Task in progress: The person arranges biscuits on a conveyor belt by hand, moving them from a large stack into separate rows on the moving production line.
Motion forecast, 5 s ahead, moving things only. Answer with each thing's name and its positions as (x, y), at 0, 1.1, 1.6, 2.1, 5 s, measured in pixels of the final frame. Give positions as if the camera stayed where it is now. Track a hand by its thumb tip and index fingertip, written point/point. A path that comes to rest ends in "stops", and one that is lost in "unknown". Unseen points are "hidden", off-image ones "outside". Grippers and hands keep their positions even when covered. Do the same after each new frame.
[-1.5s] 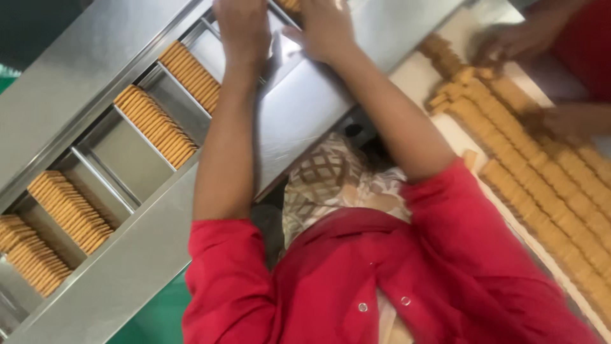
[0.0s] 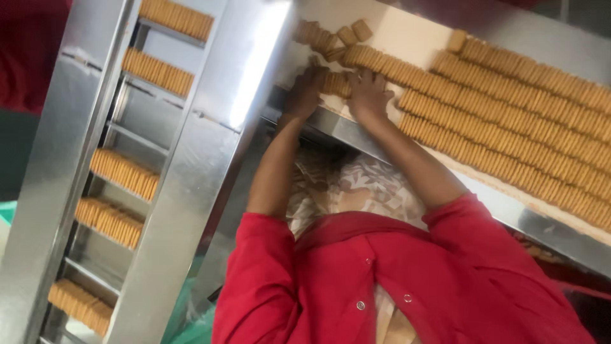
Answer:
stack of golden biscuits: (334, 83) outside hidden hidden hidden
left hand: (320, 100)/(327, 72) (130, 17)/(124, 8) (308, 128)/(308, 124) (343, 141)/(350, 121) (154, 73)/(136, 48)
right hand: (343, 102)/(347, 70) (164, 13)/(166, 3) (395, 140)/(428, 111) (411, 169)/(412, 155) unknown

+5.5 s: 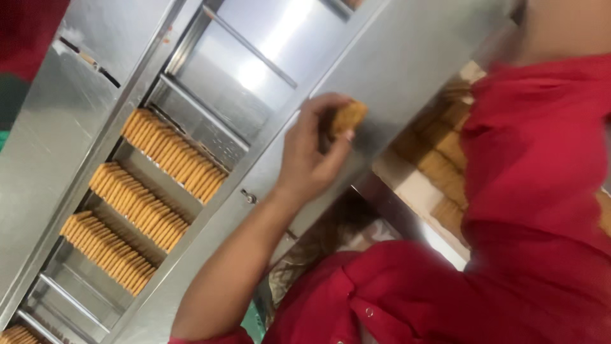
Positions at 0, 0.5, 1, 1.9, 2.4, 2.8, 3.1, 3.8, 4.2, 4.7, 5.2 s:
stack of golden biscuits: hidden hidden (431, 124) (318, 117) (322, 99) (333, 50) outside hidden hidden hidden hidden
stack of golden biscuits: hidden hidden hidden hidden hidden (459, 213) (432, 183) (379, 167) (194, 126) (200, 92) (200, 92)
left hand: (345, 137)/(337, 106) (423, 130)/(433, 119) (409, 126)/(407, 117) (299, 169)/(293, 136) (300, 141)/(305, 126) (416, 189)/(429, 184) (408, 172)/(424, 154) (356, 230)/(353, 211) (146, 179)/(123, 177) (326, 287)/(327, 248) (387, 152)/(391, 139)

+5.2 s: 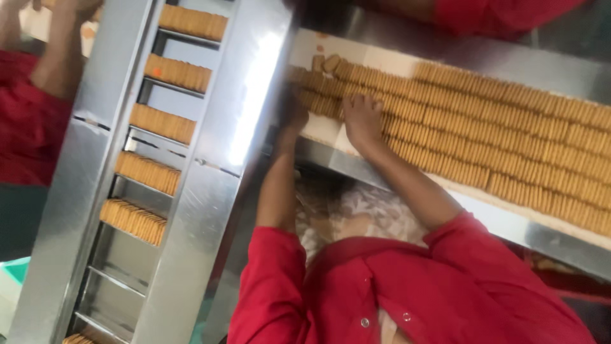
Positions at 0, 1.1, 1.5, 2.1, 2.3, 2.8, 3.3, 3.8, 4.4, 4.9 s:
stack of golden biscuits: (323, 105) (131, 125) hidden hidden hidden hidden hidden hidden hidden hidden
stack of golden biscuits: hidden hidden hidden (327, 147) (326, 155) (16, 328) outside (69, 271) (69, 271) hidden
stack of golden biscuits: hidden hidden hidden hidden hidden hidden hidden (325, 121) (310, 146) (137, 206)
left hand: (296, 99)/(293, 88) (127, 122)/(100, 112) unknown
right hand: (349, 114)/(348, 103) (162, 136)/(145, 108) (226, 167)/(217, 121) (368, 147)/(364, 131) (355, 147)/(354, 124) (173, 230)/(143, 202) (183, 259)/(156, 226) (348, 146)/(353, 124) (323, 152)/(315, 133) (162, 239)/(148, 214)

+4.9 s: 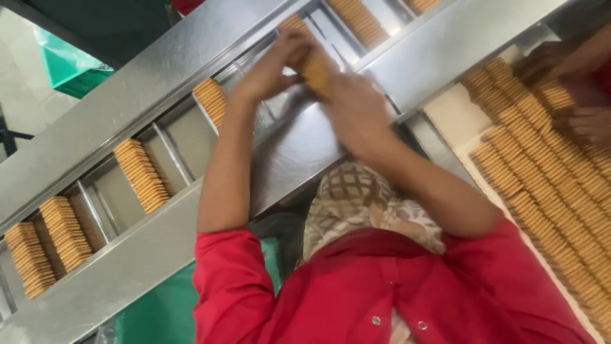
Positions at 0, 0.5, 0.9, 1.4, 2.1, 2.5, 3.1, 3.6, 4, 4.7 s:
stack of golden biscuits: (316, 70) (313, 50) (384, 20) (384, 20) hidden hidden hidden hidden hidden hidden
stack of golden biscuits: hidden hidden hidden (469, 183) (453, 125) (300, 36) (339, 26) hidden hidden hidden
stack of golden biscuits: hidden hidden hidden hidden hidden hidden (463, 155) (445, 165) (365, 161) (239, 81)
left hand: (301, 79)/(316, 46) (288, 55)/(307, 34) (385, 108)/(400, 100) (453, 169)/(475, 151) (415, 121)/(427, 101) (274, 19)/(274, 7) (433, 145)/(448, 128) (441, 168)/(451, 148) (349, 168)/(343, 146) (194, 82)/(194, 67)
right hand: (330, 110)/(339, 81) (361, 47)/(374, 25) (393, 115)/(410, 92) (503, 215)/(509, 209) (458, 163)/(481, 133) (305, 74)/(326, 37) (476, 188)/(495, 178) (459, 181)/(476, 160) (372, 183)/(377, 142) (249, 165)/(259, 121)

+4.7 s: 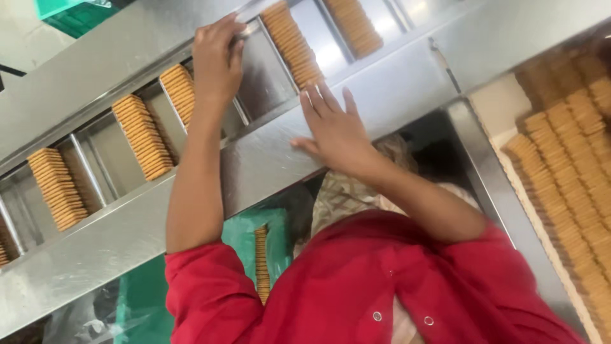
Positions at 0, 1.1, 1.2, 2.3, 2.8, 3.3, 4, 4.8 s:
stack of golden biscuits: hidden hidden hidden (502, 192) (366, 109) (342, 31) (390, 87) (390, 87)
left hand: (244, 44)/(245, 27) (320, 99)/(324, 93) (344, 93)/(345, 87) (480, 176)/(487, 167) (346, 105)/(356, 75) (330, 22)/(323, 13) (381, 126)/(386, 116) (473, 173)/(483, 149)
right hand: (297, 140)/(310, 93) (441, 240)/(447, 211) (441, 240)/(445, 211) (489, 209)/(519, 185) (365, 140)/(385, 108) (352, 62)/(355, 40) (453, 107)/(453, 98) (497, 167)/(505, 150)

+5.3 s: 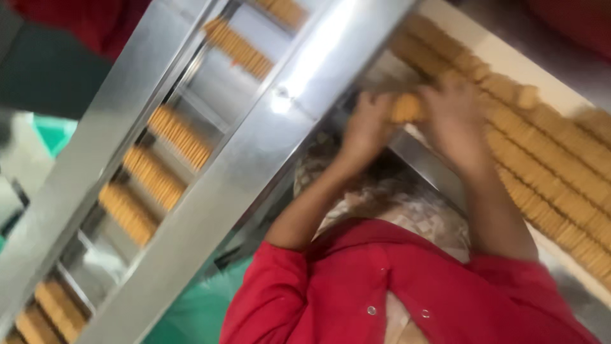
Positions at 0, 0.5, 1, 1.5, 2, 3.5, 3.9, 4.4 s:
stack of golden biscuits: (406, 108) (196, 124) (116, 102) (172, 114) (172, 114) hidden hidden hidden
stack of golden biscuits: hidden hidden hidden (410, 104) (405, 120) (130, 169) (185, 144) (223, 86)
left hand: (396, 123)/(390, 95) (212, 146)/(195, 114) (101, 124)/(102, 93) (328, 175)/(334, 162) (386, 121)/(387, 99) (159, 184)/(147, 170) (210, 179)/(199, 166) (242, 127)/(236, 115)
right hand: (417, 121)/(421, 91) (257, 125)/(226, 103) (160, 160)/(155, 130) (392, 169)/(409, 135) (430, 151)/(427, 120) (231, 236)/(207, 204) (238, 168)/(229, 151) (260, 98)/(259, 86)

